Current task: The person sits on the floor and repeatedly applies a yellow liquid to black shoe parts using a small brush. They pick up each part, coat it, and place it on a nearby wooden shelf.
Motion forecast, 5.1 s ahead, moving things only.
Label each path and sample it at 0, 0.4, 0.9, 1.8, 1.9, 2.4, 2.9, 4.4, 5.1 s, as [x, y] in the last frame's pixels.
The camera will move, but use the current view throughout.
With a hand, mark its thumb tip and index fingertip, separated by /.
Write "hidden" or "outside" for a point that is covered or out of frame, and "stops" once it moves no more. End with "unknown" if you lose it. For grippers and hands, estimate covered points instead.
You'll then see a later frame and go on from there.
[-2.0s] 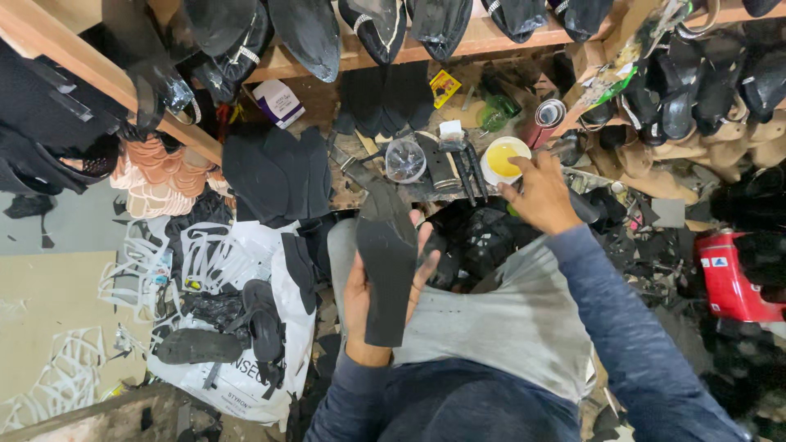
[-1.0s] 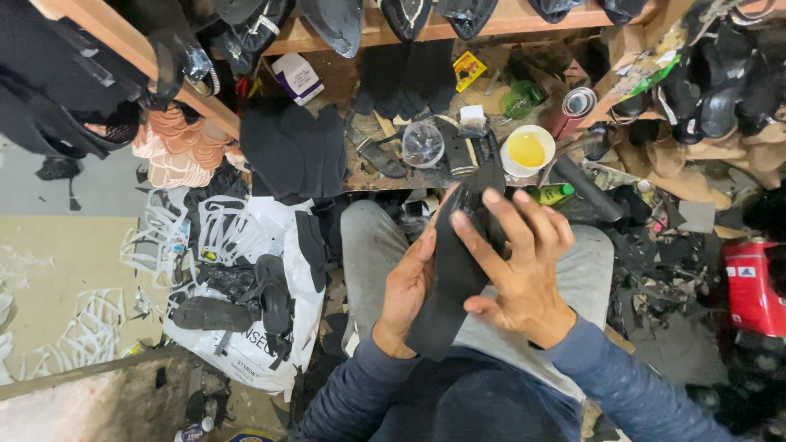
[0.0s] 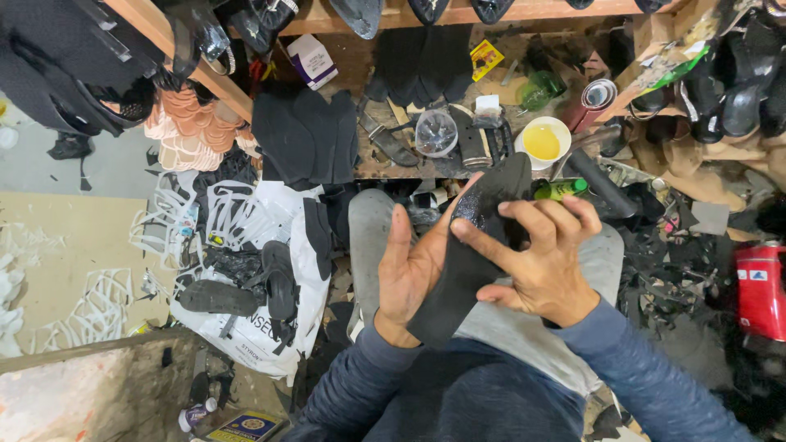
black pointed shoe sole: [473, 249] [473, 238] [471, 221] [460, 212] [458, 212] [439, 224] [441, 213] [457, 240] [443, 241]
left hand: [392, 203]/[484, 180] [380, 198]/[477, 167] [373, 187]/[469, 146] [386, 187]/[454, 159] [387, 188]/[451, 158] [399, 208]/[425, 194] [408, 206]/[429, 188] [422, 234]/[445, 225] [411, 239]/[431, 198]
right hand: [473, 304]/[461, 231] [466, 321]/[458, 245] [466, 348]/[451, 272] [453, 336]/[438, 275] [449, 337]/[432, 278] [526, 152]/[543, 134] [536, 161]/[533, 161] [479, 328]/[435, 321] [486, 313]/[433, 286]

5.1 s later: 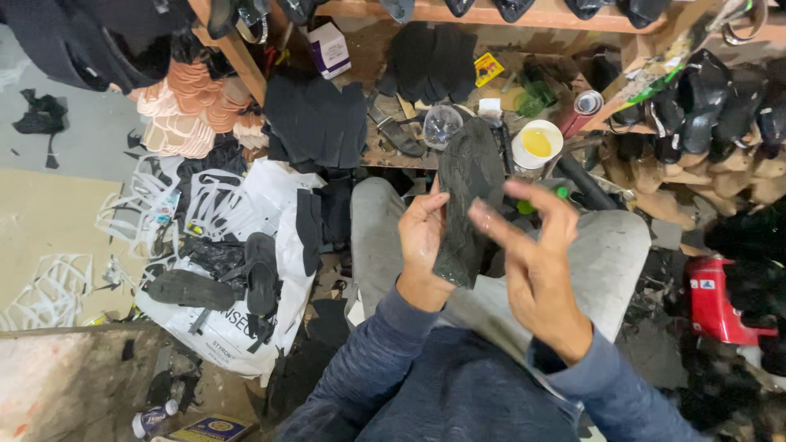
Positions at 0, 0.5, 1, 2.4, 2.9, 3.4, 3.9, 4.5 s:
black pointed shoe sole: hidden hidden hidden hidden hidden [309, 113] [450, 193] [513, 179]
left hand: [440, 196]/[460, 160] [447, 197]/[472, 153] [448, 211]/[468, 170] outside [350, 137]/[339, 120] [316, 114]/[294, 93] [421, 164]/[458, 137] [503, 148]/[521, 120]
right hand: [515, 256]/[474, 223] [525, 197]/[474, 184] [540, 194]/[495, 178] [605, 232]/[621, 198] [554, 213]/[554, 181] [547, 199]/[557, 161] [514, 148]/[535, 144] [586, 172]/[538, 153]

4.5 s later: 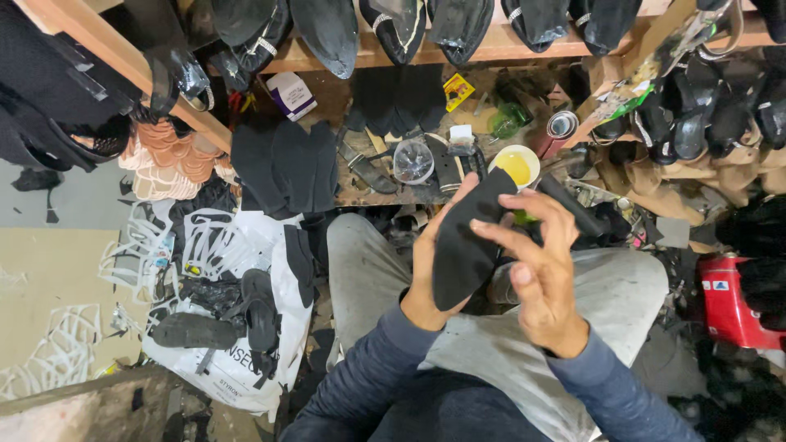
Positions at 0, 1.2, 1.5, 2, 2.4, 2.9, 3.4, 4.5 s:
black pointed shoe sole: [469, 241] [485, 238] [463, 224] [458, 217] [468, 259] [394, 240] [427, 245] [465, 266]
left hand: [454, 210]/[474, 176] [480, 223]/[492, 177] [424, 194]/[464, 160] [422, 190]/[450, 147] [421, 200]/[490, 212] [378, 224]/[380, 188] [402, 219]/[428, 199] [382, 219]/[474, 195]
right hand: [524, 264]/[483, 227] [476, 342]/[448, 271] [498, 323]/[469, 280] [498, 294]/[454, 273] [522, 276]/[521, 174] [475, 230]/[496, 169] [500, 172]/[520, 178] [473, 311]/[454, 238]

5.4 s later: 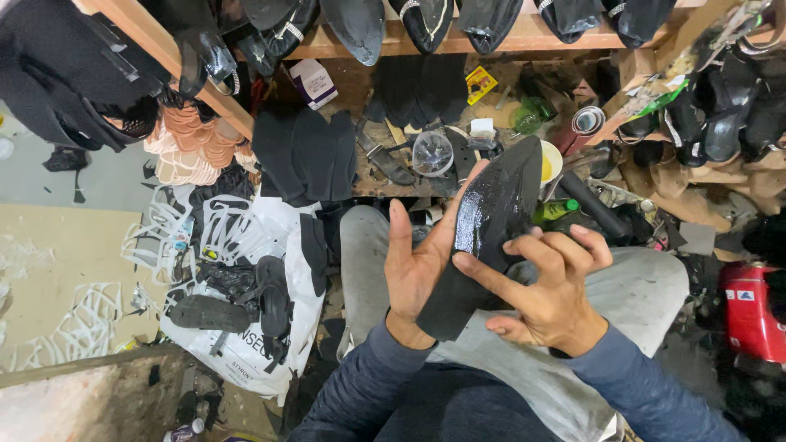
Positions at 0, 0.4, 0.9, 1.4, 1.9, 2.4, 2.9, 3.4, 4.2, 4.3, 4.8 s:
black pointed shoe sole: [485, 237] [487, 228] [486, 220] [447, 232] [467, 203] [479, 205] [475, 212] [493, 218] [475, 195] [482, 197] [475, 198]
left hand: [388, 200]/[494, 170] [389, 198]/[486, 160] [391, 194]/[478, 162] [401, 214]/[440, 194] [419, 186]/[458, 161] [416, 187]/[472, 159] [440, 201]/[474, 176] [453, 221]/[485, 176] [441, 207]/[463, 157] stops
right hand: [485, 322]/[469, 249] [481, 327]/[467, 259] [470, 336]/[453, 280] [512, 180]/[528, 166] [540, 230]/[507, 224] [493, 306]/[468, 240] [535, 253]/[527, 210] [554, 238]/[530, 197] [510, 294]/[479, 278] [516, 283]/[479, 264] [520, 276]/[470, 249]

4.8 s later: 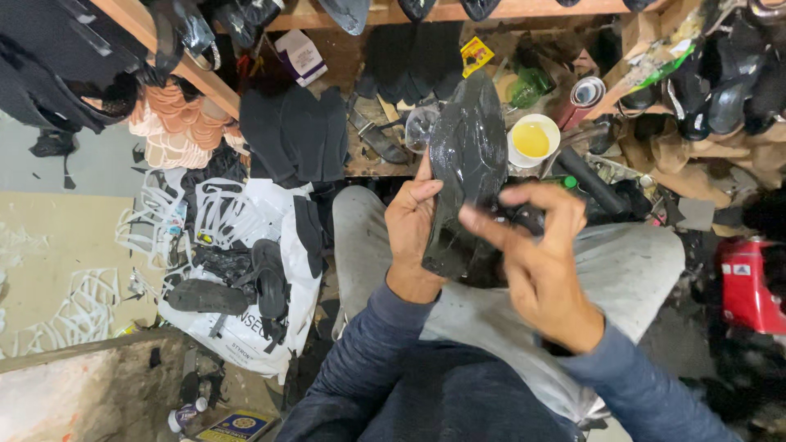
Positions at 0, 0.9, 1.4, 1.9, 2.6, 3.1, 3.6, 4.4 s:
black pointed shoe sole: [467, 174] [452, 199] [453, 180] [447, 168] [518, 55] hidden hidden hidden
left hand: [431, 185]/[452, 130] [429, 213]/[446, 158] [421, 194]/[433, 139] [423, 186]/[418, 123] [448, 82]/[490, 10] unknown
right hand: [512, 254]/[460, 226] [532, 207]/[474, 196] [519, 239]/[460, 228] [504, 268]/[470, 262] [614, 250]/[636, 214] [617, 281]/[644, 249] [671, 283]/[708, 256] [518, 234]/[519, 202]

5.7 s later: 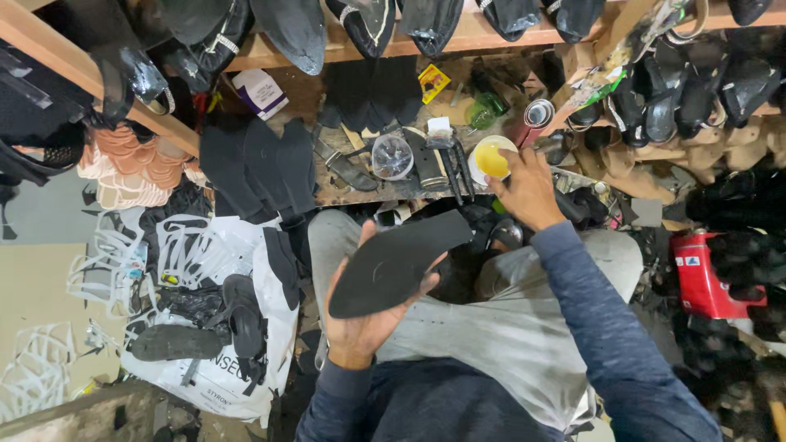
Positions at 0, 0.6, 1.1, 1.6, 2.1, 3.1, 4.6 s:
black pointed shoe sole: [395, 264] [394, 238] [433, 199] [424, 197] [399, 242] [424, 262] [433, 215]
left hand: [341, 258]/[372, 222] [355, 224]/[382, 184] [386, 188]/[421, 131] [379, 186]/[410, 135] [366, 196]/[383, 158] [383, 263]/[431, 223] [401, 230]/[418, 178]
right hand: [487, 178]/[498, 151] [518, 162]/[507, 178] [476, 283]/[457, 246] [475, 273]/[437, 249] [467, 299]/[476, 200] [503, 251]/[473, 237] [471, 266]/[456, 229]

